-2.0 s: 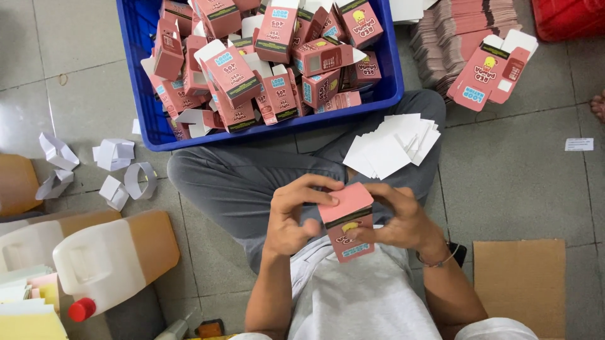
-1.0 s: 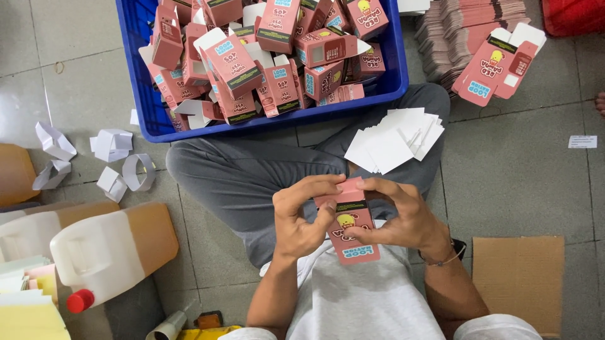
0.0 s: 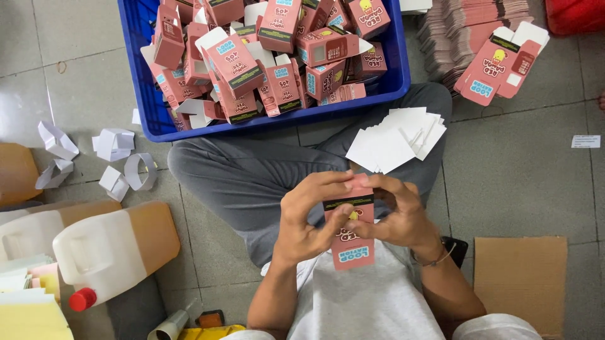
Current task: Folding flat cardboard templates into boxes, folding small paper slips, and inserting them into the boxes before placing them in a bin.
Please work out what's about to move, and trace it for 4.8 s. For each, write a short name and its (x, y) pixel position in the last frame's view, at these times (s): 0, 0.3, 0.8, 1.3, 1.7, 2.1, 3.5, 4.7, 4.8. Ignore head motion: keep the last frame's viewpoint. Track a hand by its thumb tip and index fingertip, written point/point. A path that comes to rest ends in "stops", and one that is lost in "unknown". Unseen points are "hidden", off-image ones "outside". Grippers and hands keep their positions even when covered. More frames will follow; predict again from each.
pink cardboard box: (351, 223) (349, 217) (349, 223) (330, 224) (336, 221) (370, 236) (371, 213) stops
white paper slip: (390, 152) (390, 152) (390, 152) (390, 152) (390, 152) (390, 152) (392, 158) (347, 191) (347, 192)
left hand: (352, 203)/(354, 186) (354, 201)/(358, 187) (356, 200)/(360, 186) (347, 205)/(350, 194) (341, 223)/(341, 179) (346, 255)/(360, 222) (356, 181)/(360, 168) (331, 185)/(339, 178) (327, 196)/(337, 180)
right hand: (349, 226)/(361, 182) (349, 220)/(359, 188) (352, 217)/(366, 180) (346, 214)/(358, 193) (353, 206)/(369, 171) (355, 199)/(348, 164) (405, 154)/(407, 148) (367, 178)/(362, 175) (363, 180)/(360, 175)

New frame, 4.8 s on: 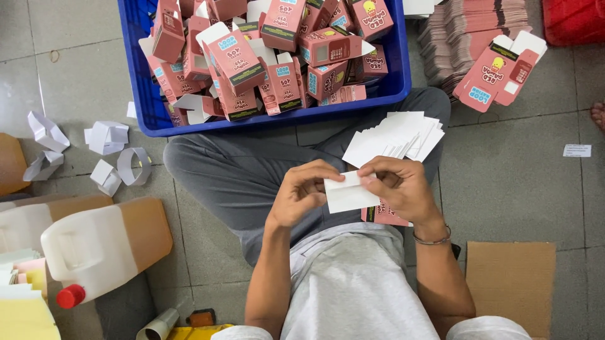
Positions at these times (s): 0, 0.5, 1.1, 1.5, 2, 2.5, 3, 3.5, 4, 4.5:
pink cardboard box: (383, 213) (383, 213) (383, 213) (383, 213) (383, 213) (383, 213) (383, 213) (383, 213) (400, 213) (401, 196)
white paper slip: (351, 192) (347, 187) (344, 177) (350, 171) (348, 174) (352, 172) (353, 171) (337, 167) (336, 169) (341, 177)
left hand: (328, 195)/(338, 180) (331, 178)/(336, 181) (323, 164)/(324, 149) (339, 201)/(312, 131) (342, 201)/(337, 167) (339, 184)/(342, 183) (349, 190)/(330, 147) (337, 185)/(321, 149) (336, 189)/(322, 152) (338, 196)/(330, 157)
right hand: (364, 180)/(362, 176) (358, 179)/(354, 167) (361, 208)/(370, 166) (362, 181)/(365, 166) (358, 201)/(362, 170) (363, 186)/(368, 175) (365, 183)/(395, 153) (388, 208)/(404, 186) (390, 228)/(400, 194) (401, 206)/(396, 191)

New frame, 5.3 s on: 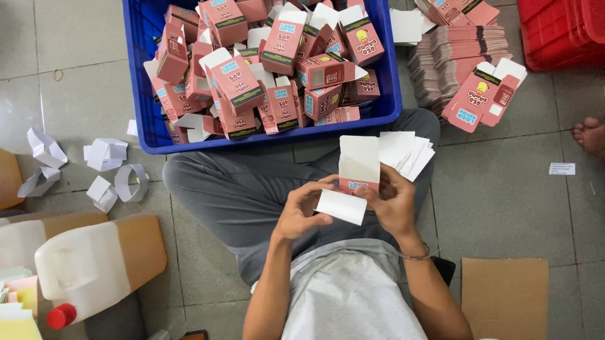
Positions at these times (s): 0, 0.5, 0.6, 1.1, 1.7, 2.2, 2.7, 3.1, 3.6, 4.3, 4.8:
pink cardboard box: (359, 175) (369, 187) (371, 187) (371, 187) (375, 186) (374, 183) (309, 158) (177, 23) hidden hidden hidden
white paper slip: (341, 206) (331, 186) (336, 189) (353, 194) (360, 194) (375, 191) hidden hidden hidden hidden hidden
pink cardboard box: (484, 94) (484, 94) (484, 94) (484, 94) (484, 94) (484, 94) (484, 94) (484, 94) (484, 94) (482, 98) (466, 105)
left hand: (335, 223)/(334, 189) (334, 203)/(315, 175) (340, 205)/(328, 178) (359, 209)/(358, 176) (375, 225)/(372, 197) (343, 216)/(317, 162) (300, 184)/(286, 157) (161, 36)/(158, 38) (228, 136)/(224, 133) (290, 170)/(286, 163) (319, 184)/(311, 162)
right hand: (354, 189)/(367, 164) (340, 207)/(365, 176) (341, 206)/(366, 175) (344, 212)/(367, 181) (349, 211)/(376, 184) (364, 213)/(382, 177) (370, 201)/(391, 159) (373, 190)/(389, 162) (431, 145)/(454, 131) (455, 106)/(510, 95) (423, 130)/(496, 104)

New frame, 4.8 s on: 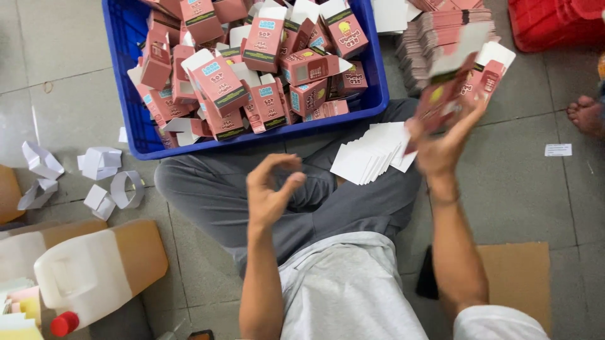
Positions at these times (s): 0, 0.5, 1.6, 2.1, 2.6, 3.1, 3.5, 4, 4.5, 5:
pink cardboard box: (444, 90) (316, 175) (333, 199) (329, 202) (327, 208) (330, 214) (330, 216) (333, 214) stops
left hand: (306, 180)/(297, 158) (329, 227)/(331, 135) (333, 212)/(326, 169) (317, 191)/(328, 190) (318, 192)/(321, 183) (327, 203)/(323, 187) (319, 189)/(325, 181) (315, 185)/(330, 178) (325, 194)/(337, 178) (335, 201)/(329, 189)
right hand: (409, 117)/(480, 85) (313, 225)/(362, 148) (340, 216)/(348, 173) (333, 220)/(344, 188) (333, 221)/(339, 185) (335, 225)/(347, 173) (335, 228)/(340, 176) (335, 225)/(342, 177) (333, 219)/(343, 178) (336, 220)/(350, 182)

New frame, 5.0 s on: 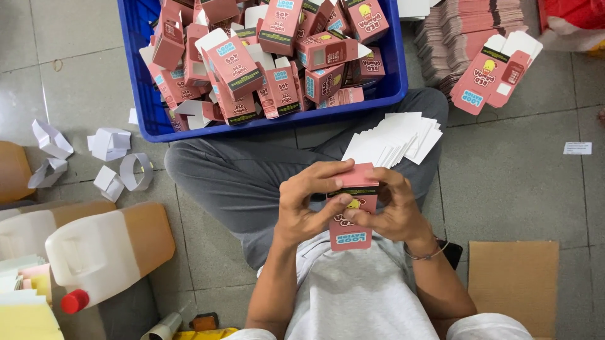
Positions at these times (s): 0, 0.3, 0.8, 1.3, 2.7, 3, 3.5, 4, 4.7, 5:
pink cardboard box: (352, 208) (348, 210) (356, 206) (377, 201) (369, 203) stops
white paper slip: hidden hidden hidden hidden (361, 153) (366, 154) (368, 160) (352, 170) (350, 184) (352, 187)
left hand: (351, 196)/(346, 184) (351, 196)/(343, 185) (327, 193)/(334, 150) (356, 218)/(363, 186) (368, 178)/(345, 145) (370, 184)/(350, 143) (362, 189)/(356, 143) (333, 165)/(333, 151) (329, 173)/(336, 171) (337, 192)/(339, 179)
right hand: (348, 215)/(365, 177) (346, 213)/(359, 184) (359, 201)/(376, 139) (379, 182)/(356, 163) (371, 140)/(377, 124) (379, 139)/(382, 131) (377, 155)/(377, 142) (369, 162)/(370, 144) (369, 169)/(361, 164) (365, 176)/(361, 171)

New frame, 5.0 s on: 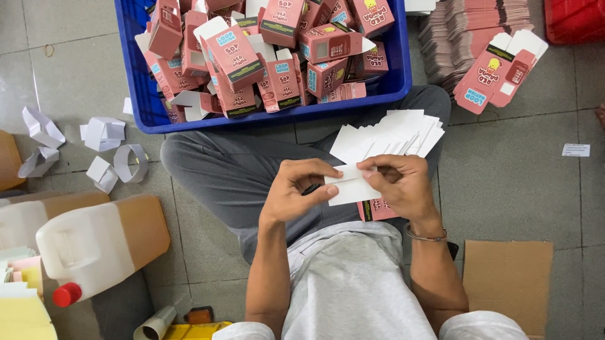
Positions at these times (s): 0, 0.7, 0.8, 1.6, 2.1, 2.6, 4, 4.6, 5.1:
pink cardboard box: (378, 209) (378, 209) (378, 209) (378, 209) (378, 209) (378, 209) (360, 201) (347, 208) (365, 195)
white paper slip: (353, 184) (353, 171) (355, 170) (348, 179) (353, 171) (338, 162) (327, 167) (331, 174) (326, 179)
left hand: (337, 189)/(339, 175) (339, 210)/(331, 147) (345, 215)/(344, 171) (336, 195)/(334, 178) (345, 186)/(339, 182) (334, 180)/(317, 140) (320, 187)/(306, 143) (317, 198)/(308, 154) (316, 198)/(294, 142)
right hand: (365, 173)/(362, 168) (376, 159)/(370, 149) (379, 157)/(373, 146) (362, 204)/(362, 174) (365, 184)/(374, 172) (390, 182)/(414, 154) (366, 210)/(381, 199) (349, 220)/(369, 197) (365, 219)/(381, 194)

